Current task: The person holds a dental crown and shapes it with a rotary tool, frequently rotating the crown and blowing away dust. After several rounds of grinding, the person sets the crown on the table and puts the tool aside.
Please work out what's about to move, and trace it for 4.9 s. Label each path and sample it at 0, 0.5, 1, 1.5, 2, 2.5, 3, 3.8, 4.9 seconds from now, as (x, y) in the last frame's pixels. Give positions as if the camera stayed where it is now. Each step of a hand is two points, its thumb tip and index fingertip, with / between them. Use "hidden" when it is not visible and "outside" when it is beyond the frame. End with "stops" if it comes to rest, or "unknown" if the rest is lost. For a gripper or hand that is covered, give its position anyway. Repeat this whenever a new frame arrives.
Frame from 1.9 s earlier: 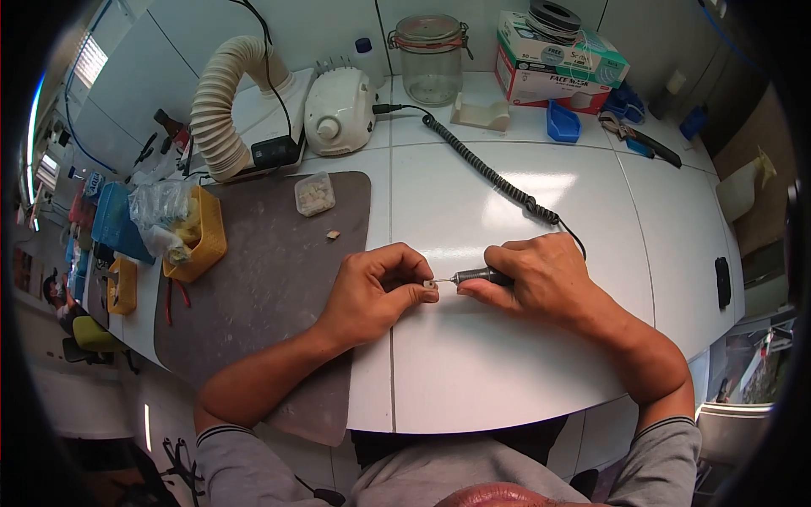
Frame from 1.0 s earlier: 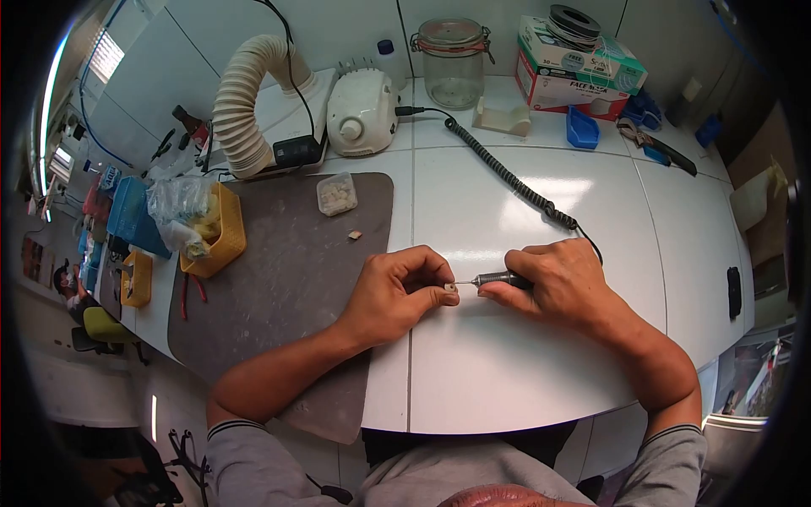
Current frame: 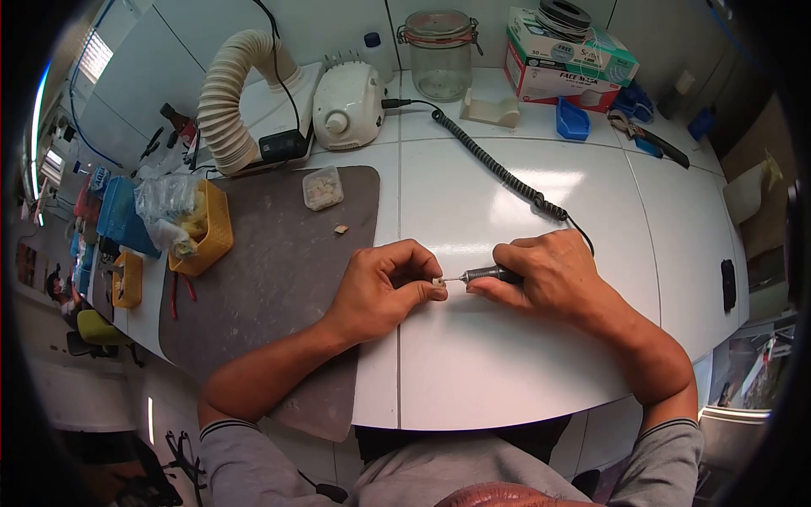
small ivory dental crown: (438, 281) (439, 282) (439, 283) (439, 282) (427, 265) (416, 253) (432, 267) (445, 282) (452, 304)
corded rotary tool handpiece: (499, 273) (499, 273) (500, 274) (499, 274) (511, 258) (519, 233) (515, 276) (486, 317) (486, 329)
left hand: (437, 290)/(434, 279) (439, 289)/(434, 279) (439, 289)/(433, 278) (438, 289)/(434, 278) (425, 277)/(434, 258) (413, 258)/(426, 242) (427, 269)/(439, 259) (445, 290)/(445, 289) (439, 310)/(448, 300)
right hand: (471, 288)/(519, 276) (471, 290)/(517, 277) (472, 290)/(517, 276) (472, 288)/(518, 276) (478, 275)/(523, 259) (493, 252)/(524, 233) (500, 266)/(503, 257) (466, 290)/(460, 276) (452, 313)/(468, 296)

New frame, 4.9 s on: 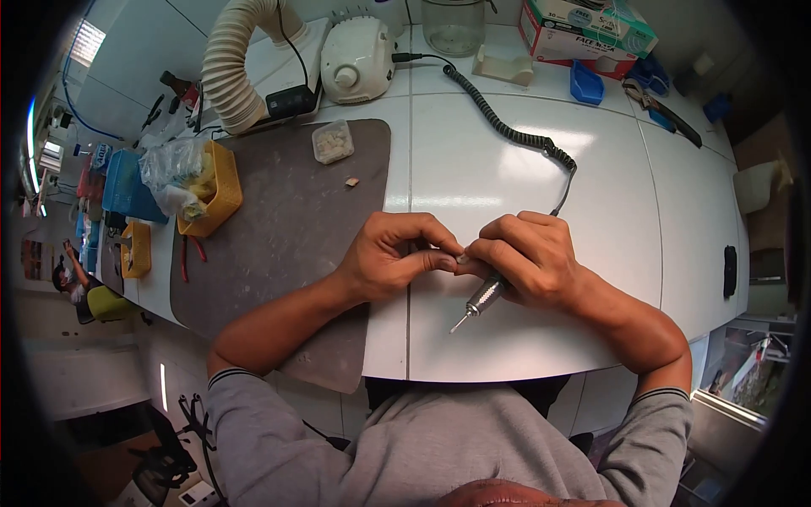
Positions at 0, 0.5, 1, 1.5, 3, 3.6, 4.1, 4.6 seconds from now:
small ivory dental crown: (461, 259) (460, 263) (437, 220) (442, 228) stops
corded rotary tool handpiece: (494, 285) (493, 281) (520, 220) (503, 224) stops
left hand: (448, 264)/(458, 254) (447, 267)/(459, 256) (434, 235)/(435, 218) (442, 239)/(435, 224) stops
right hand: (461, 267)/(477, 251) (458, 273)/(495, 261) (483, 240)/(523, 222) (478, 231)/(514, 226) stops

